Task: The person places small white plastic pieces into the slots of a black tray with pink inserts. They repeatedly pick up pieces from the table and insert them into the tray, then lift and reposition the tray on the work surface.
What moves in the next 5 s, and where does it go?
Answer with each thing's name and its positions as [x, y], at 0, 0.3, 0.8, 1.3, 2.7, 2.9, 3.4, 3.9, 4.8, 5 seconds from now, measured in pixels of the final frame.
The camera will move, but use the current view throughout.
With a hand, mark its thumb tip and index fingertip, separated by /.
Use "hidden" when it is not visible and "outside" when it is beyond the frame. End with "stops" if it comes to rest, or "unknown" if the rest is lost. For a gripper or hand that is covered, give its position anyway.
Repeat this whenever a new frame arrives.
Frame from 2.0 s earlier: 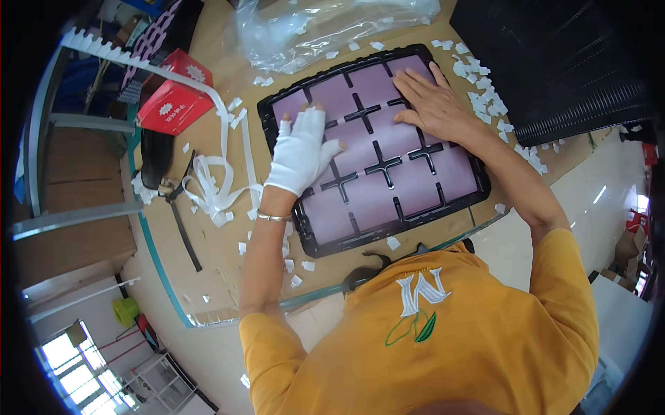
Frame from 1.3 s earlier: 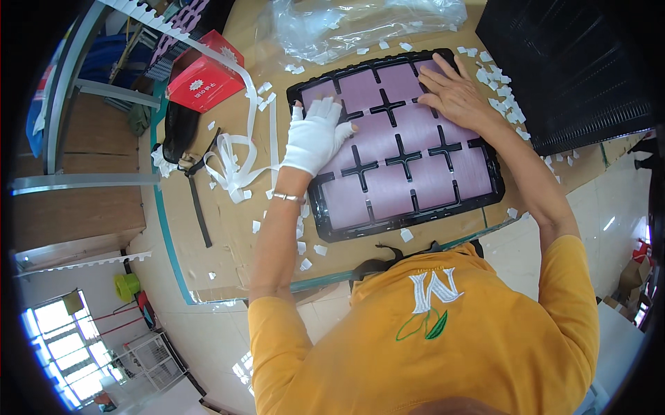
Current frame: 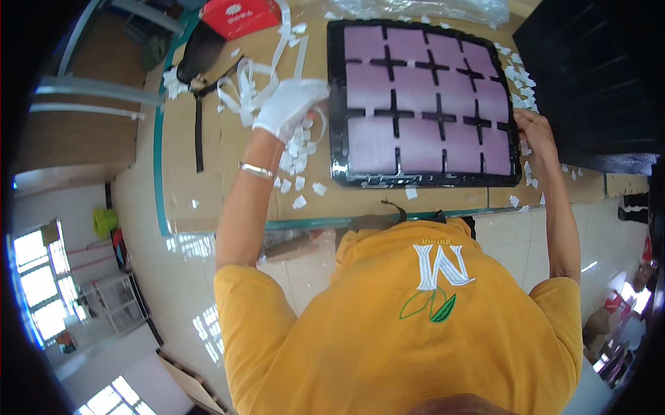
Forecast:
black plastic tray: [424, 100] [433, 81] [424, 97] stops
pink foam sheet: [426, 100] [433, 84] [426, 96] [419, 88] [419, 88] [419, 88] [420, 104] [425, 97] stops
small white tab: hidden hidden hidden hidden outside outside [437, 16] [423, 24] [413, 18] [415, 19]
left hand: [325, 89]/[328, 85] [334, 34]/[340, 29] [329, 102]/[325, 98] outside [281, 10]/outside [349, 35]/[348, 31] [382, 46]/[378, 40] [384, 50]/[389, 43] [389, 54]/[380, 33] [388, 53]/[382, 37]
right hand: [515, 113]/[510, 111] [523, 101]/[517, 103] [511, 96]/[506, 95] [499, 77]/[500, 62] outside outside [441, 13]/[447, 26] [426, 22]/[435, 26] [412, 13]/[420, 13] [417, 13]/[424, 13]

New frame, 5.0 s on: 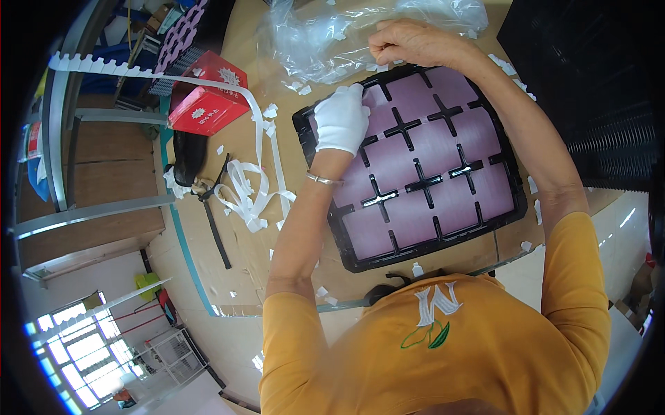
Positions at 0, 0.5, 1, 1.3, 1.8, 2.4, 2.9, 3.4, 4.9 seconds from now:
pink foam sheet: [412, 164] [414, 161] [411, 161] [412, 159] [412, 160] [407, 155] [396, 158] [396, 158] [415, 154]
long backing strip of white tabs: [245, 92] [245, 92] [245, 92] [245, 92] [245, 92] [245, 92] [201, 68] [201, 72] [246, 97]
small white tab: [382, 67] [368, 86] [367, 103] [366, 101] [366, 104] [369, 94] hidden hidden hidden
small white tab: hidden hidden hidden hidden hidden hidden [183, 61] [187, 67] [417, 57]
left hand: [367, 111]/[356, 92] [365, 121]/[363, 115] [363, 124]/[363, 121] [365, 122]/[365, 123] [362, 123]/[363, 114] [349, 109]/[347, 99] [194, 72]/[179, 64] [194, 85]/[167, 80] [394, 95]/[398, 86]
right hand: [381, 59]/[390, 56] [367, 83]/[373, 78] [364, 100]/[368, 95] [362, 97]/[366, 92] [366, 99]/[364, 83] [366, 82]/[366, 71] [285, 43]/[286, 31] [176, 77]/[194, 67] [418, 56]/[427, 51]

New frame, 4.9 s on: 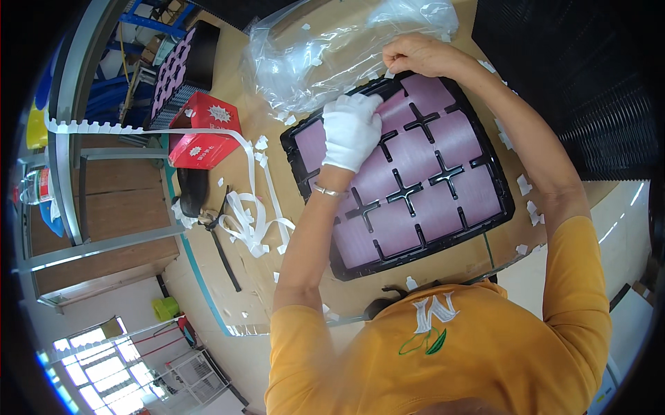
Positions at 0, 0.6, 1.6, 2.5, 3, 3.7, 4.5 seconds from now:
long backing strip of white tabs: [235, 134] [235, 134] [235, 134] [172, 121] [249, 189] stops
small white tab: [390, 74] [380, 102] stops
small white tab: hidden hidden hidden [153, 124] [255, 144] [433, 200] [414, 232]
left hand: [373, 115]/[376, 105] [378, 130]/[385, 122] [335, 135]/[334, 126] [172, 136]/[167, 127] [151, 143]/[136, 145] [388, 239]/[387, 237] [382, 214]/[381, 206]
right hand: [393, 71]/[400, 65] [384, 98]/[385, 93] [381, 91]/[378, 84] [150, 127]/[162, 115] [137, 135]/[152, 134] [435, 201]/[442, 198] [419, 233]/[425, 228]

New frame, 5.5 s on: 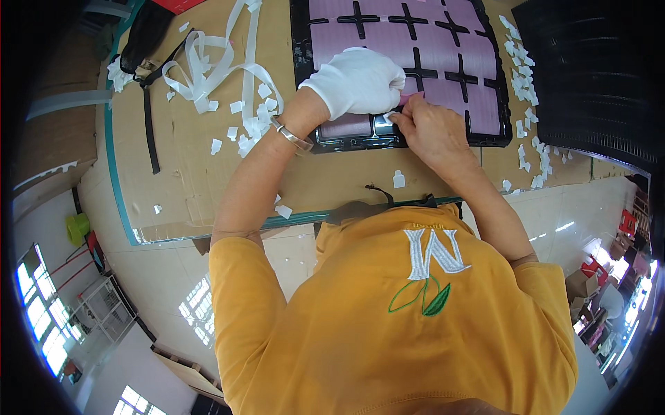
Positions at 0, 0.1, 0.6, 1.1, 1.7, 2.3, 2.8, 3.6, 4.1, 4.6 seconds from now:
long backing strip of white tabs: [234, 16] [234, 16] [234, 16] [234, 16] [234, 16] [234, 16] [234, 16] hidden hidden outside
small white tab: [391, 117] [393, 118] [397, 115] [399, 115] [392, 116] [397, 118] [372, 137] hidden hidden outside
left hand: [388, 91]/[383, 90] [389, 92]/[384, 90] [388, 95]/[384, 91] [386, 96]/[381, 94] [387, 94]/[383, 92] [387, 93]/[381, 92] outside unknown
right hand: [398, 116]/[412, 113] [401, 118]/[416, 114] [418, 141]/[400, 115] [412, 140]/[405, 119] [405, 125]/[401, 118] [410, 124]/[406, 119] [397, 150]/[389, 144] unknown

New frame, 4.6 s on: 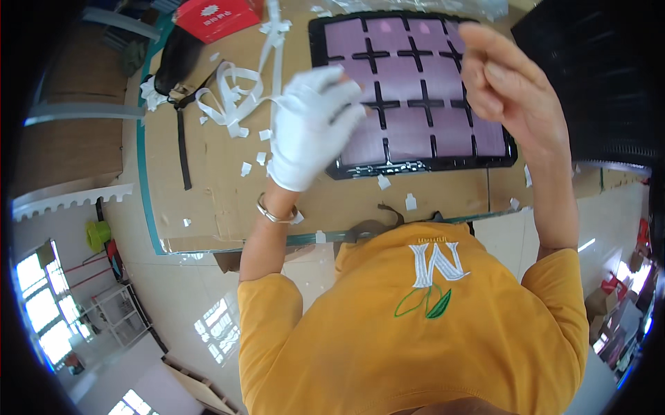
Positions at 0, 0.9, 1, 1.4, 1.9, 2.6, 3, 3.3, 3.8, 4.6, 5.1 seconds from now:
small white tab: outside [472, 121] [445, 149] [411, 149] [434, 156] [405, 147] [401, 144] [402, 144] [403, 144] hidden hidden
left hand: [354, 109]/[353, 83] [388, 149]/[387, 147] [388, 139]/[386, 137] [388, 122]/[389, 116] [389, 151]/[387, 149] [389, 120]/[387, 118] [389, 121]/[388, 120] [389, 122]/[387, 121] [386, 133]/[387, 131] [372, 156]/[389, 141] [376, 157]/[395, 148]
right hand: [494, 72]/[459, 39] [479, 156]/[465, 128] [458, 176]/[444, 150] [425, 184]/[415, 158] [445, 194]/[436, 161] [416, 177]/[409, 155] [412, 174]/[406, 153] [412, 187]/[402, 154] [426, 190]/[400, 168] [434, 153]/[420, 138] [508, 134]/[498, 123]

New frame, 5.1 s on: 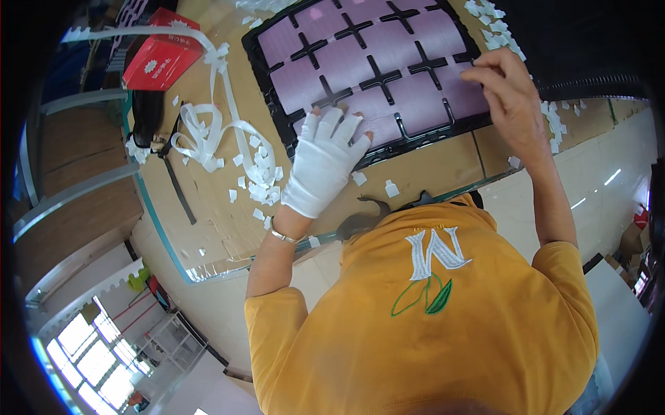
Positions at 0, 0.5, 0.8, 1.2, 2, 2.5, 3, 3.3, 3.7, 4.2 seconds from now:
long backing strip of white tabs: [198, 35] [198, 35] [198, 35] [141, 16] [142, 0] [191, 39] stops
small white tab: hidden hidden hidden [100, 29] [107, 17] outside [485, 43] [485, 68] [455, 117] [421, 113]
left hand: [348, 151]/[366, 136] [396, 124]/[400, 122] [350, 59]/[350, 53] [113, 26]/[106, 23] [100, 39]/[82, 40] [274, 86]/[264, 76] [400, 129]/[401, 127] [409, 127]/[403, 126] [396, 96]/[396, 93] [394, 96]/[394, 94]
right hand: [486, 86]/[470, 77] [488, 96]/[476, 83] [494, 93]/[485, 79] [414, 20]/outside [92, 25]/[111, 16] outside [495, 40]/[502, 63] [493, 62]/[494, 79] [462, 110]/[464, 114] [432, 111]/[437, 106]

